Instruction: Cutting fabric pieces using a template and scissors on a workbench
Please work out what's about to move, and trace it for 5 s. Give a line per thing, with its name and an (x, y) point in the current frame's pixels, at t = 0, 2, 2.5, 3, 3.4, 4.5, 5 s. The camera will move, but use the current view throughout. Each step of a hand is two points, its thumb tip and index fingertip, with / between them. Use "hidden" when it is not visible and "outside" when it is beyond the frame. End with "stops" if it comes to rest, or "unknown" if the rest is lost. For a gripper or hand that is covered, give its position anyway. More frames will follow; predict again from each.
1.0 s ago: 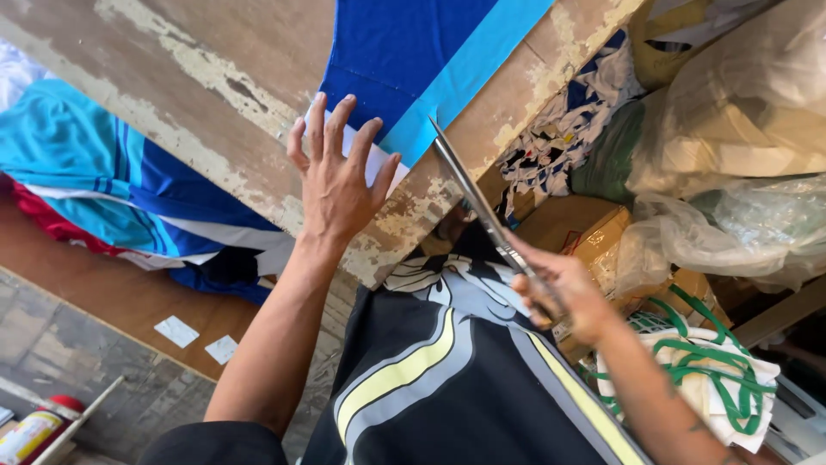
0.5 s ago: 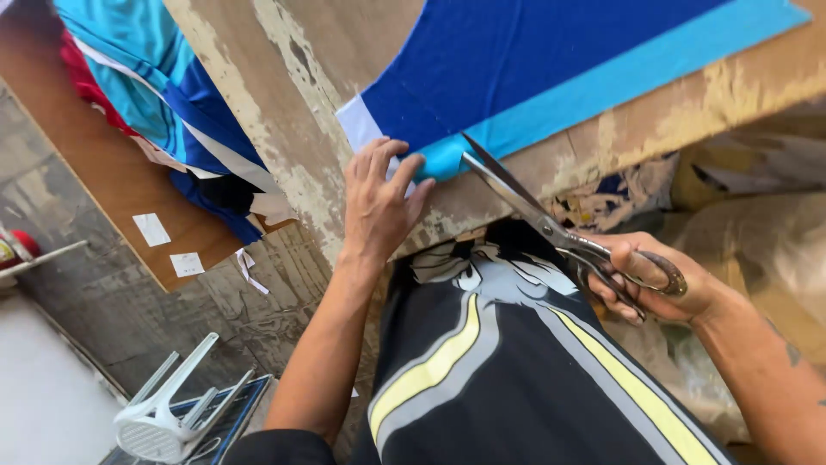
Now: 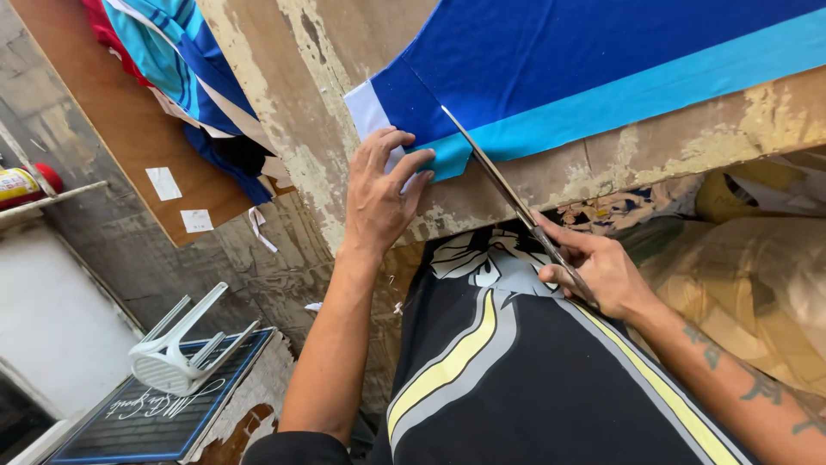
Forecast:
large metal tailor's scissors: (527, 217) outside outside stops
curved blue sleeve piece with turquoise band: (607, 65) (611, 34) outside outside hidden outside outside
right hand: (534, 280)/(534, 225) outside unknown

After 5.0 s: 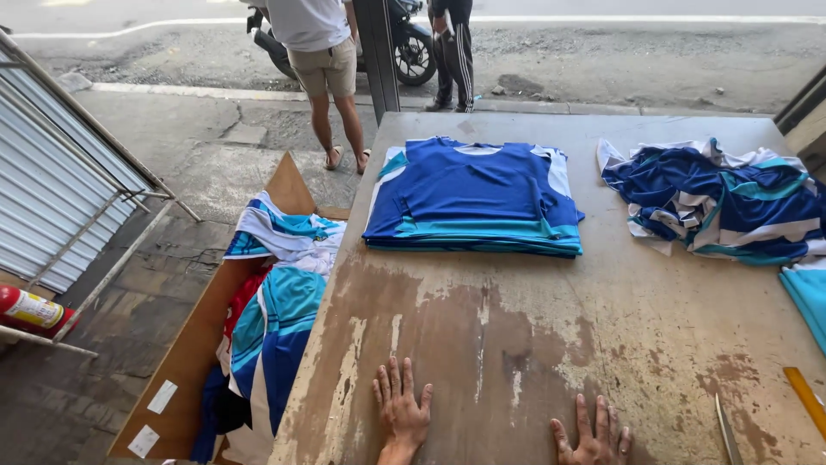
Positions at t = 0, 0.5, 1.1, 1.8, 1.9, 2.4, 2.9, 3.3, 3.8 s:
rectangular blue fabric panel with turquoise band and white edges: hidden hidden hidden (757, 213) (775, 229) outside (546, 352) (497, 370) (493, 424)
left hand: (431, 384)/(405, 355) (448, 383)/(419, 354) (585, 376)/(548, 344) (592, 375)/(559, 342) (602, 374)/(550, 347) outside/(640, 464) (383, 326)/(393, 315) (389, 432)/(382, 392) outside/(354, 459)
right hand: (552, 422)/(581, 396) (557, 424)/(576, 396) (735, 267)/(739, 261) (794, 183)/(792, 187) (815, 219)/(804, 217) outside/(687, 454) (734, 399)/(719, 371) outside/(625, 438) outside

